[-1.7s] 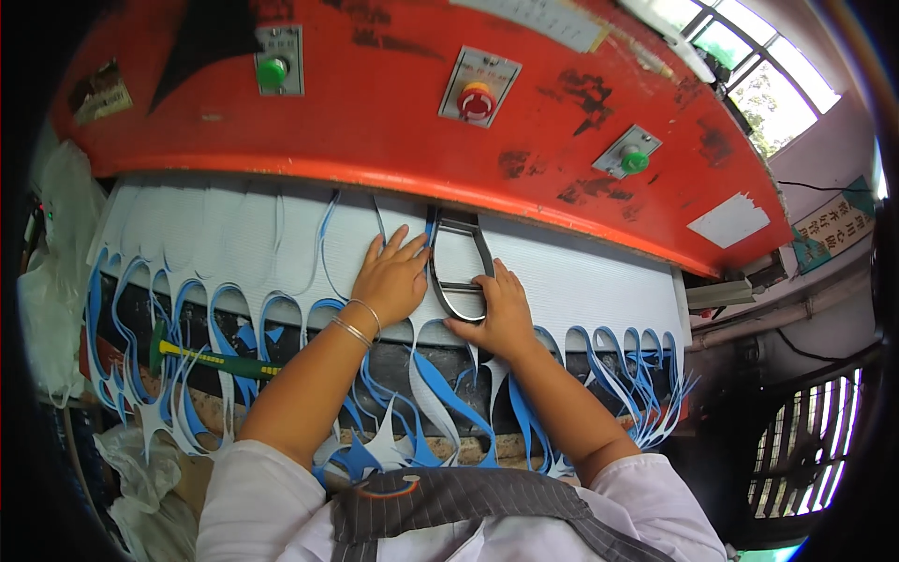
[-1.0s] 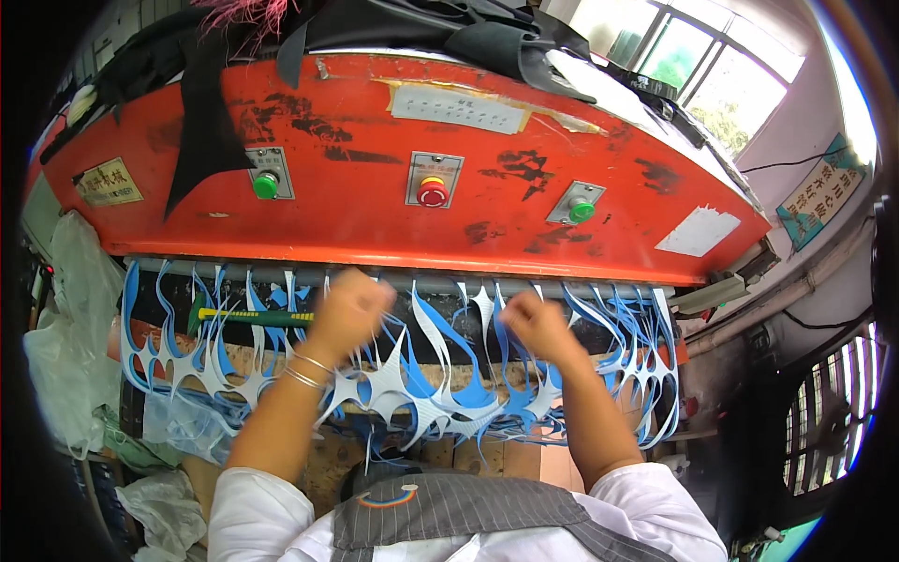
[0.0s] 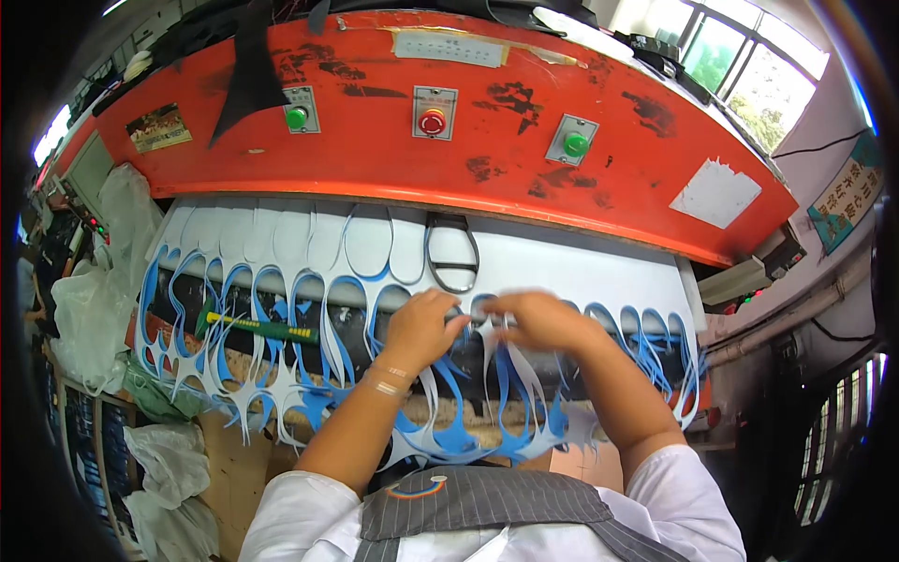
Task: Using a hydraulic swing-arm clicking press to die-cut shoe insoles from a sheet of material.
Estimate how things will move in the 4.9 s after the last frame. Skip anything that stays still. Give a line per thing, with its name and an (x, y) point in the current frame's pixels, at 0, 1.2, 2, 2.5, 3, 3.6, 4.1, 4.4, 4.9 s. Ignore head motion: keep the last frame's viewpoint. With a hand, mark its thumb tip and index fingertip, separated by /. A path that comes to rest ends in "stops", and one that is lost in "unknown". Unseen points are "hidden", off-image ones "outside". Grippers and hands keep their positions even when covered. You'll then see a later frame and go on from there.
insole-shaped steel cutting die: (451, 247) (522, 244) (514, 247) (512, 263) hidden hidden (499, 218) (504, 210) (501, 222)
white and blue foam sheet: (414, 267) (414, 267) (414, 267) (414, 267) (414, 267) (476, 296) (488, 246) stops
off-white sliding cutting board: (421, 256) (421, 256) (421, 256) (421, 256) (421, 256) (481, 274) (533, 230) stops
left hand: (468, 318)/(456, 306) (497, 246)/(492, 239) (486, 233)/(488, 217) (445, 228)/(444, 226) (431, 262)/(426, 267) (507, 361)/(495, 362) (500, 264)/(493, 249) (499, 252)/(495, 249) (506, 261)/(500, 257)
right hand: (488, 342)/(484, 310) (533, 226)/(536, 222) (508, 303)/(519, 270) (532, 269)/(555, 233) (541, 300)/(548, 291) (521, 382)/(530, 360) (511, 255)/(508, 249) (511, 253)/(516, 249) (502, 219)/(495, 217)

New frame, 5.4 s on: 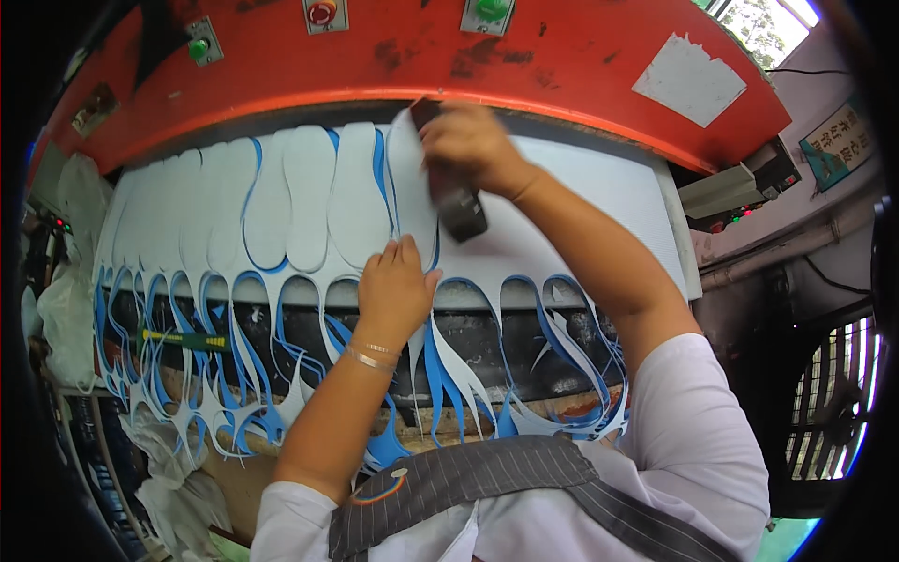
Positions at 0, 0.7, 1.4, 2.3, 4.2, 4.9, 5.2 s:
insole-shaped steel cutting die: (449, 171) (471, 202) (470, 219) hidden (557, 147) (534, 180) (536, 178)
white and blue foam sheet: (379, 232) (379, 232) (374, 247) (354, 347) (446, 211) (446, 211) (458, 207)
off-white sliding cutting board: (391, 225) (391, 225) (376, 242) (337, 316) (449, 204) stops
left hand: (434, 271)/(411, 238) (427, 244)/(436, 215) (425, 242)/(434, 214) (430, 458)/(415, 456) (502, 207)/(483, 190) (469, 159)/(477, 138) (476, 155)/(481, 136)
right hand: (441, 161)/(436, 156) (477, 251)/(489, 209) (472, 286)/(490, 237) (538, 427)/(557, 410) (556, 121)/(557, 118) (530, 263)/(540, 212) (534, 259)/(543, 207)

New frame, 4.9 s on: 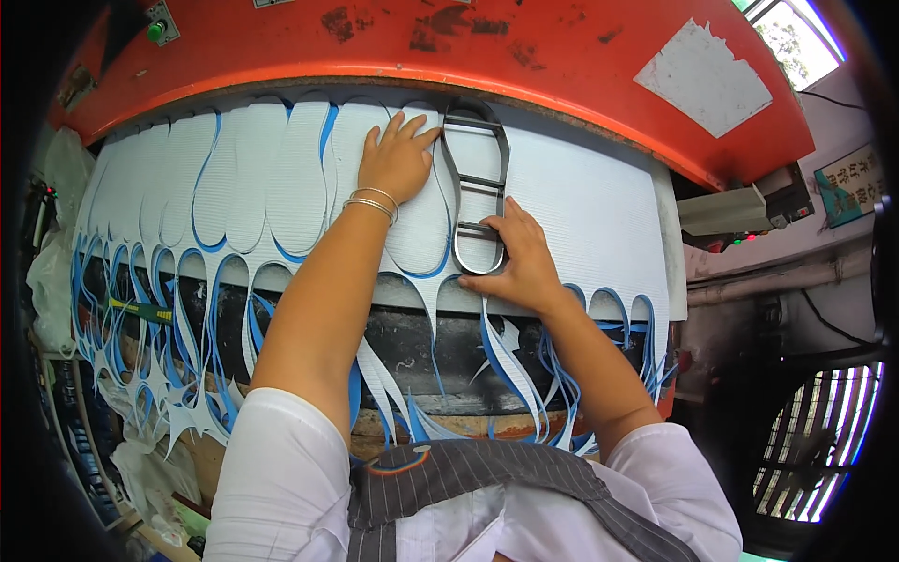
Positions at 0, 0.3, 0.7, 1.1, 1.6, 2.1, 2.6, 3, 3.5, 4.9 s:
insole-shaped steel cutting die: (478, 185) (481, 184) (493, 210) (493, 210) (493, 210) (493, 210) (476, 190) (478, 193) (559, 160) (561, 213)
white and blue foam sheet: (358, 225) (349, 225) (217, 334) (217, 334) (308, 348) (354, 265) (346, 216) stops
off-white sliding cutting board: (369, 215) (363, 215) (281, 270) (281, 270) (337, 257) (367, 206) (369, 215) stops
left hand: (418, 153)/(433, 129) (425, 149)/(436, 127) (243, 142)/(243, 118) (92, 194)/(78, 159) (436, 423)/(424, 416) (445, 419)/(412, 420) (467, 275)/(454, 264) (478, 281)/(461, 271) (491, 258)/(462, 221) (330, 151)/(327, 120)
right hand: (467, 281)/(488, 222) (474, 276)/(492, 217) (494, 259)/(528, 183) (451, 116)/(494, 95) (466, 432)/(497, 412) (506, 457)/(510, 425) (481, 276)/(480, 267) (481, 212)/(461, 195) (541, 117)/(536, 115) (543, 279)/(582, 212)

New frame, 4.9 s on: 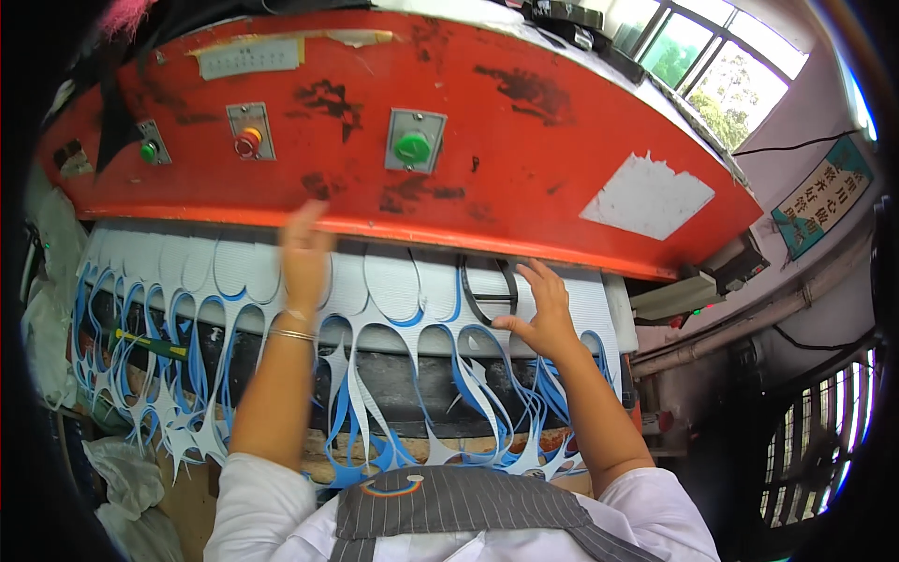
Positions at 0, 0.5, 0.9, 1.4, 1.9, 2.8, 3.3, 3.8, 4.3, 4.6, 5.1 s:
insole-shaped steel cutting die: (490, 281) (490, 281) (490, 281) (490, 281) (474, 263) (477, 285) (549, 197) (520, 282) (530, 283) (513, 294) hidden
white and blue foam sheet: (344, 302) (344, 302) (352, 340) (390, 279) (440, 296) (440, 296) (440, 296) (440, 296) (440, 296) (364, 324) (365, 337)
off-white sliding cutting board: (351, 292) (351, 292) (369, 295) (401, 263) (449, 286) (449, 286) (449, 286) (449, 286) (449, 286) (376, 314) (383, 315)
left hand: (323, 229)/(321, 206) (122, 230)/(110, 204) (433, 429)/(422, 427) (409, 414)/(385, 416) (449, 343)/(446, 332) (485, 353)/(475, 343) (489, 354)/(459, 330) (471, 267)/(472, 244) (481, 263)/(483, 240) (461, 278)/(464, 259) (103, 195)/(86, 173)
right hand: (496, 325)/(522, 267) (401, 222)/(433, 188) (486, 410)/(495, 411) (468, 430)/(486, 410) (466, 341)/(468, 334) (476, 299)/(433, 267) (559, 192)/(559, 190) (520, 292)/(535, 259) (519, 360)/(535, 312) (511, 362)/(527, 305) (385, 159)/(422, 129)

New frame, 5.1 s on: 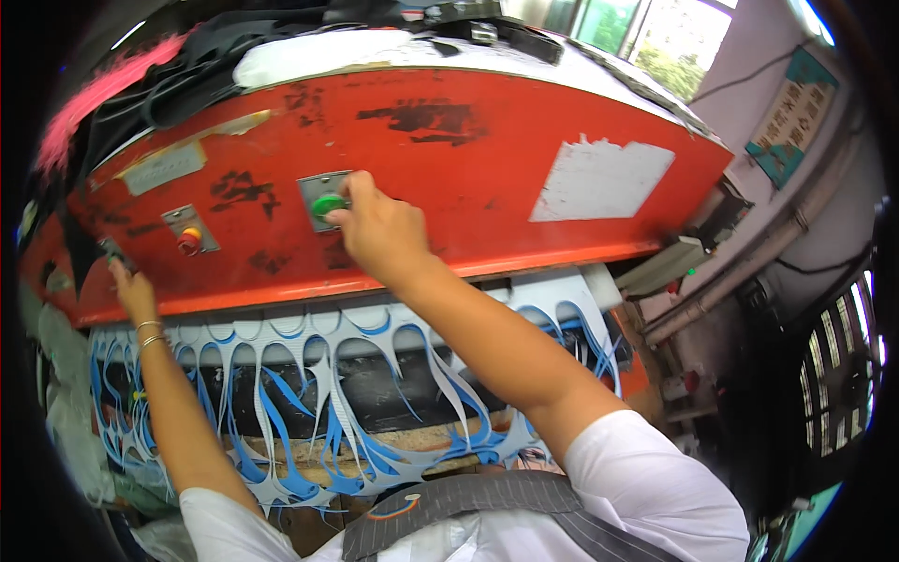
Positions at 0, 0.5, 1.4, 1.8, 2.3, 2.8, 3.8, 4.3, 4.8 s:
insole-shaped steel cutting die: hidden hidden (495, 275) (501, 283) (494, 286) (538, 275) (533, 285) (540, 263) (540, 263)
white and blue foam sheet: (337, 344) (380, 365) (403, 323) (403, 323) (403, 323) (403, 323) (417, 327) (382, 318) (382, 318)
off-white sliding cutting board: (347, 327) (389, 334) (472, 294) (472, 294) (472, 294) (472, 294) (420, 317) (378, 308) (378, 308)
left hand: (130, 270)/(110, 255) (427, 426)/(427, 423) (503, 342)/(492, 326) (509, 351)/(493, 340) (516, 337)/(500, 322) (505, 290)/(506, 271) (506, 314)/(506, 292) (168, 260)/(140, 264) (282, 355)/(283, 356)
right hand: (328, 220)/(348, 192) (450, 439)/(469, 415) (508, 339)/(505, 328) (517, 334)/(516, 329) (488, 296)/(480, 296) (532, 242)/(537, 238) (539, 341)/(543, 297) (407, 273)/(415, 222) (413, 355)/(426, 335)

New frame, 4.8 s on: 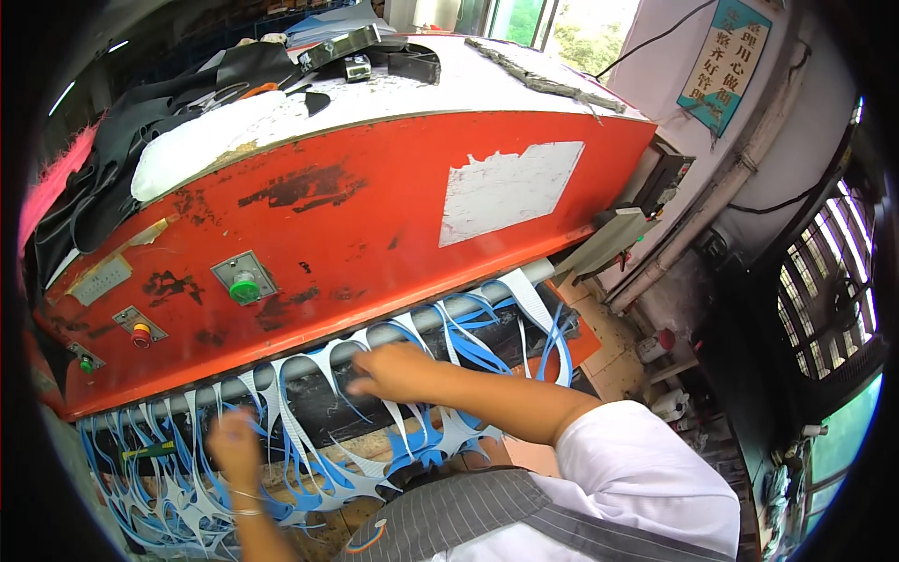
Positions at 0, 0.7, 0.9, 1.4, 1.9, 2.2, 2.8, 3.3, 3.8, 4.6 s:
insole-shaped steel cutting die: (457, 274) (457, 274) (457, 274) (466, 283) (463, 294) (466, 297) (492, 284) (493, 277) (493, 281) hidden
white and blue foam sheet: (323, 379) (372, 343) (386, 337) (386, 337) (386, 337) (386, 337) (386, 337) (386, 337) (345, 353) (331, 340)
off-white sliding cutting board: (323, 355) (360, 326) (383, 325) (383, 325) (383, 325) (383, 325) (383, 325) (383, 325) (342, 346) (396, 284)
left hand: (243, 415)/(244, 416) (377, 424)/(370, 441) (403, 395)/(391, 402) (481, 335)/(478, 316) (482, 349)/(475, 342) (481, 332)/(454, 314) (454, 275)/(449, 257) (448, 270)/(445, 255) (443, 288)/(440, 279) (123, 357)/(118, 345)
right hand: (354, 391)/(363, 369) (445, 438)/(438, 415) (473, 339)/(467, 320) (486, 346)/(490, 338) (471, 307)/(427, 290) (452, 301)/(446, 299) (501, 256)/(497, 246) (513, 339)/(510, 295) (511, 322)/(508, 264) (283, 290)/(294, 271)

